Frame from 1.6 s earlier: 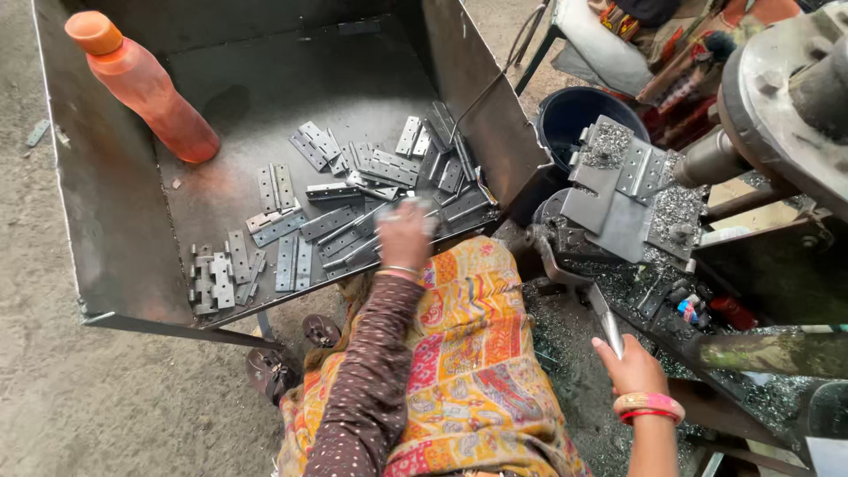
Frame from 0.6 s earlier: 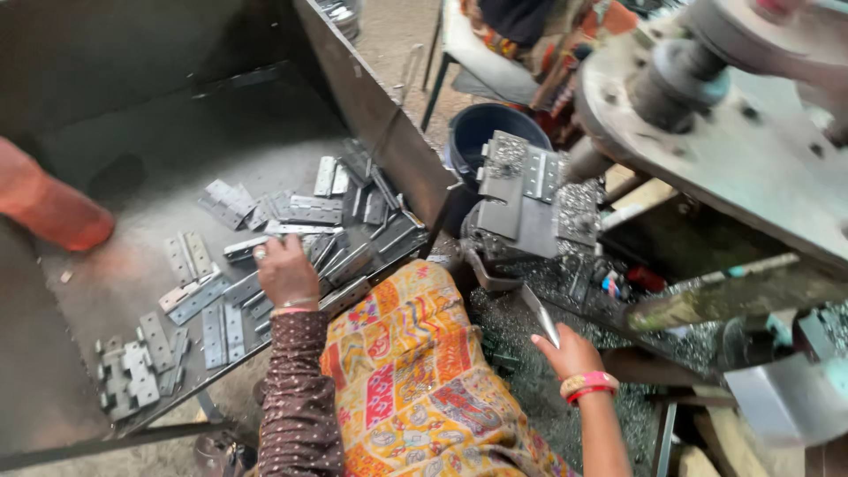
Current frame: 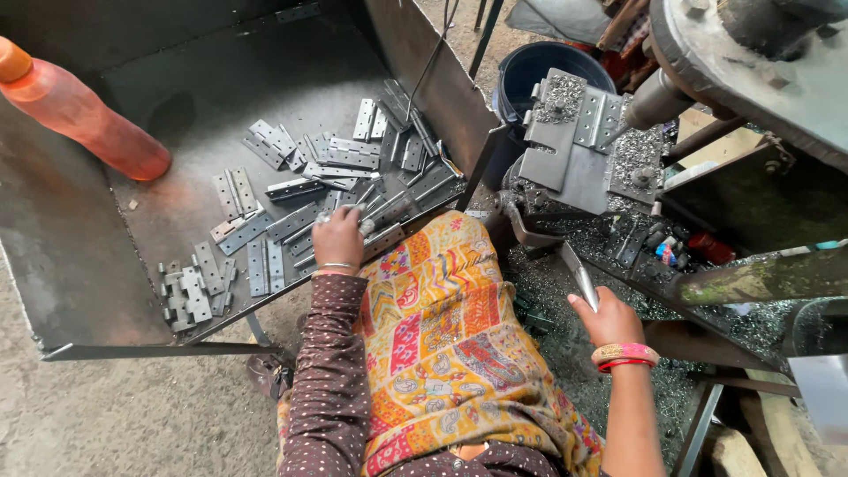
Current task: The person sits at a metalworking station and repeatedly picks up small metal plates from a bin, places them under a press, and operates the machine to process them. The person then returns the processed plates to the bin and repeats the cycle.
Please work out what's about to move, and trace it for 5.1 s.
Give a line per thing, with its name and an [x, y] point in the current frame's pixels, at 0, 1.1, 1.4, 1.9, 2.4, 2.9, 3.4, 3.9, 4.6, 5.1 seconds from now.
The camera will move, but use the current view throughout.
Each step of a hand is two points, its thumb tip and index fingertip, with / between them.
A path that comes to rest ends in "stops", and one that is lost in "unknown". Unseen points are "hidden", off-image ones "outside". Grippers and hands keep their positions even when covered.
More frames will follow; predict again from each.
metal lever handle: [580, 276] [566, 279] [562, 283] [552, 289] [558, 284] [553, 288] [557, 286] [567, 279] [567, 284] [554, 288]
steel hinge plate: [599, 119] [599, 119] [597, 120] [602, 113] [601, 95] hidden hidden hidden hidden hidden
steel hinge plate: [344, 208] [591, 185] [584, 174] [586, 164] [586, 148] [589, 137] [591, 137] [607, 192] [593, 179] [587, 168]
left hand: [355, 224]/[358, 212] [566, 224]/[561, 203] [573, 202]/[563, 188] [571, 197]/[572, 192] [572, 176]/[567, 174] [563, 178]/[575, 177] [568, 180]/[563, 184] [596, 204]/[592, 199] [579, 210]/[571, 189] [574, 190]/[568, 180]
right hand: [573, 297]/[593, 304] [556, 305]/[580, 309] [555, 309]/[576, 314] [549, 318]/[573, 324] [555, 311]/[576, 319] [550, 321]/[568, 327] [553, 314]/[569, 318] [562, 303]/[581, 306] [559, 308]/[579, 311] [552, 315]/[573, 318]

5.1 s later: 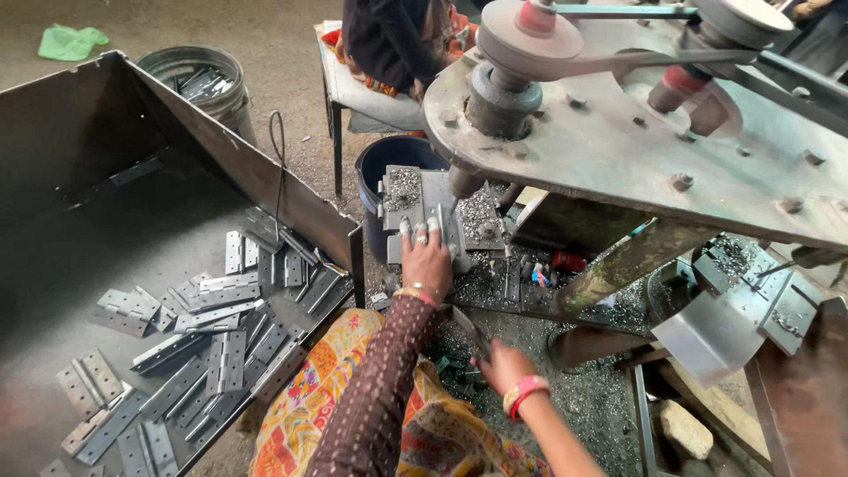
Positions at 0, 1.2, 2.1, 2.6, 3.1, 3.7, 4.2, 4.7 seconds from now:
steel hinge plate: [444, 228] [434, 195] [440, 194] [440, 194] [438, 188] [437, 174] [433, 166] hidden
steel hinge plate: [280, 372] [280, 372] [266, 322] [448, 246] [443, 232] [443, 216] [442, 205] [441, 191]
left hand: [445, 246]/[438, 239] [443, 236]/[439, 237] [287, 332]/[281, 313] [454, 271]/[435, 254] [444, 254]/[435, 243] [447, 238]/[438, 236] [438, 231]/[433, 227] [438, 223]/[434, 222]
right hand: [477, 358]/[496, 353] [472, 367]/[485, 363] [482, 349]/[501, 345] [474, 354]/[494, 346] [473, 361]/[489, 360] [472, 363]/[484, 365] stops

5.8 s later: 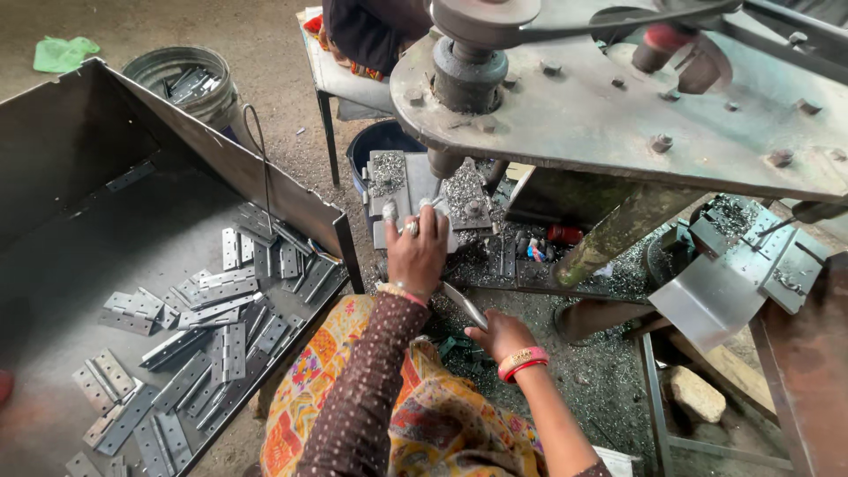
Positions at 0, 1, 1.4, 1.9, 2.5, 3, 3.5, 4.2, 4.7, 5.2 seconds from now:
metal lever handle: [465, 306] [462, 316] [467, 300] [468, 298] [465, 313] [464, 319] [465, 325] [476, 301] [470, 308] [466, 312]
steel hinge plate: [432, 209] [429, 217] [427, 208] [425, 200] [425, 198] [424, 185] stops
steel hinge plate: [228, 352] [228, 352] [228, 352] [228, 352] [228, 352] [228, 352] [228, 352] [228, 341] [301, 270] [431, 231]
left hand: [438, 226]/[435, 216] [432, 240]/[429, 229] [428, 234]/[426, 233] [430, 232]/[427, 237] [430, 235]/[429, 237] [429, 220]/[425, 224] [429, 234]/[426, 235] [249, 347]/[238, 340] [302, 280]/[298, 264] [439, 260]/[428, 246]
right hand: [467, 332]/[488, 331] [466, 344]/[486, 343] [470, 329]/[493, 326] [468, 325]/[491, 322] [466, 338]/[484, 337] [467, 349]/[484, 346] [468, 354]/[483, 349] [479, 323]/[500, 327] [472, 333]/[492, 329] [468, 340]/[490, 333]

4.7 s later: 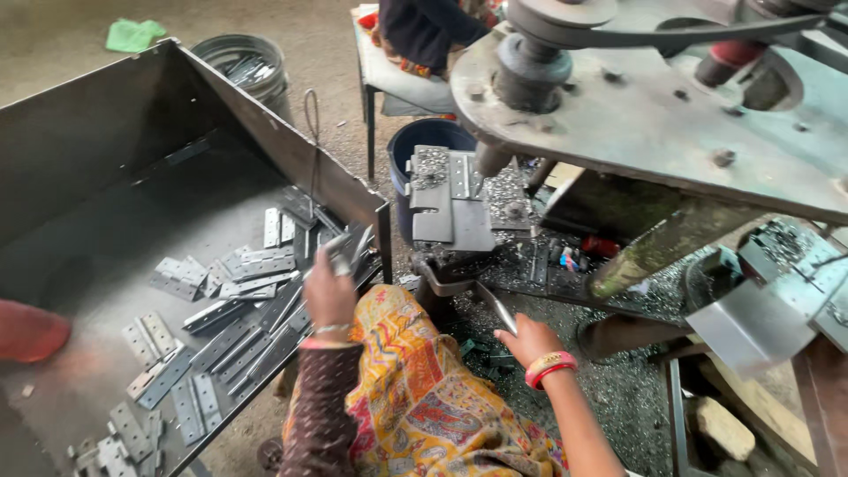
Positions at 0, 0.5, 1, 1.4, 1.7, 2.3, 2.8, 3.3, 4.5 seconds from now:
metal lever handle: [497, 307] [492, 310] [484, 325] [486, 331] [492, 310] [490, 319] [495, 310] [495, 306] [490, 316]
steel hinge plate: [466, 178] [466, 178] [463, 170] [459, 164] [456, 150] hidden hidden hidden hidden
steel hinge plate: [344, 250] [470, 225] [466, 212] [463, 204] [460, 191] [463, 177] [469, 225] [471, 206] [465, 212]
left hand: [340, 262]/[337, 246] [473, 256]/[463, 241] [466, 241]/[462, 223] [469, 230]/[463, 227] [463, 224]/[458, 224] [464, 214]/[462, 216] [471, 264]/[465, 252] [481, 228]/[479, 227] [468, 232]/[461, 214]
right hand: [497, 332]/[517, 331] [492, 338]/[514, 334] [484, 351]/[499, 350] [491, 351]/[505, 345] [496, 338]/[516, 338] [493, 346]/[508, 353] [495, 333]/[518, 332] [496, 331]/[517, 331] [494, 340]/[512, 342]

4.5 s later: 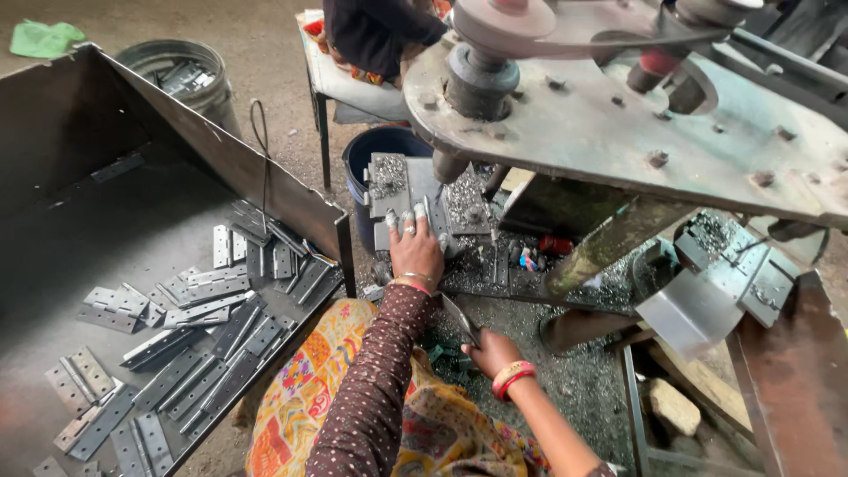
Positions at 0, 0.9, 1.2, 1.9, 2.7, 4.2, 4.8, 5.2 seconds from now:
metal lever handle: [458, 319] [456, 338] [463, 317] [458, 336] [472, 317] [467, 317] [459, 332] [460, 334]
steel hinge plate: [428, 219] [430, 223] [426, 210] [426, 198] [427, 183] [427, 183] [423, 175] [421, 166]
steel hinge plate: [236, 327] [236, 327] [236, 327] [236, 327] hidden [435, 240] [429, 219] [428, 210]
left hand: [432, 237]/[424, 220] [436, 244]/[424, 230] [432, 239]/[429, 233] [429, 231]/[427, 229] [438, 244]/[433, 236] [442, 281]/[430, 269] [436, 251]/[431, 244] [436, 237]/[429, 237]

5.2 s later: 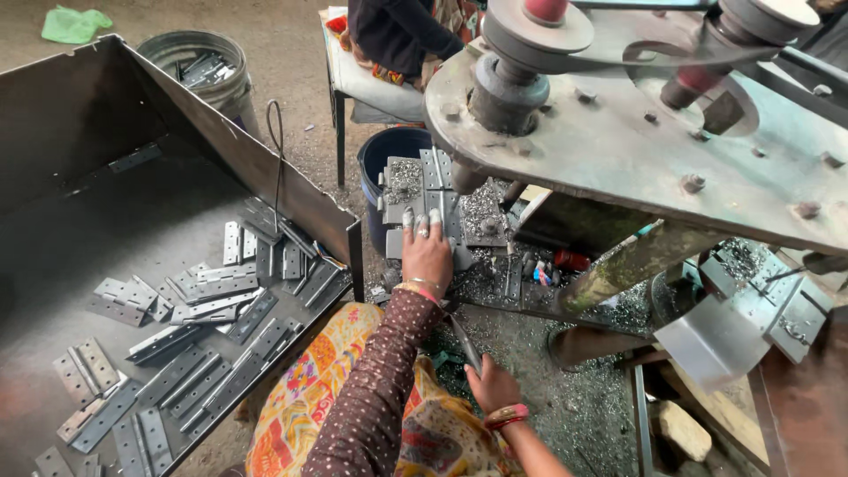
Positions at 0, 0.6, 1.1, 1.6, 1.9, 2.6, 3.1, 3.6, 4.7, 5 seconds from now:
metal lever handle: [465, 341] [470, 338] [468, 341] [476, 320] [474, 323] [471, 328] [475, 325] [472, 337] [473, 329] [471, 339]
steel hinge plate: [441, 215] [447, 198] [445, 189] [465, 265] [453, 222] [448, 229] [447, 218] [447, 221] [444, 196] [440, 186]
left hand: [447, 242]/[440, 241] [442, 235]/[440, 230] [439, 222]/[438, 221] [460, 290]/[460, 275] [468, 249]/[465, 246] [449, 252]/[444, 233] [447, 250]/[444, 245] [448, 247]/[444, 239] [443, 237]/[441, 233] [449, 234]/[451, 229]
right hand: [468, 367]/[484, 362] [467, 366]/[483, 362] [465, 370]/[482, 369] [474, 348]/[495, 345] [476, 350]/[495, 350] [474, 357]/[493, 356] [478, 360]/[499, 358] [475, 362]/[492, 360] stops

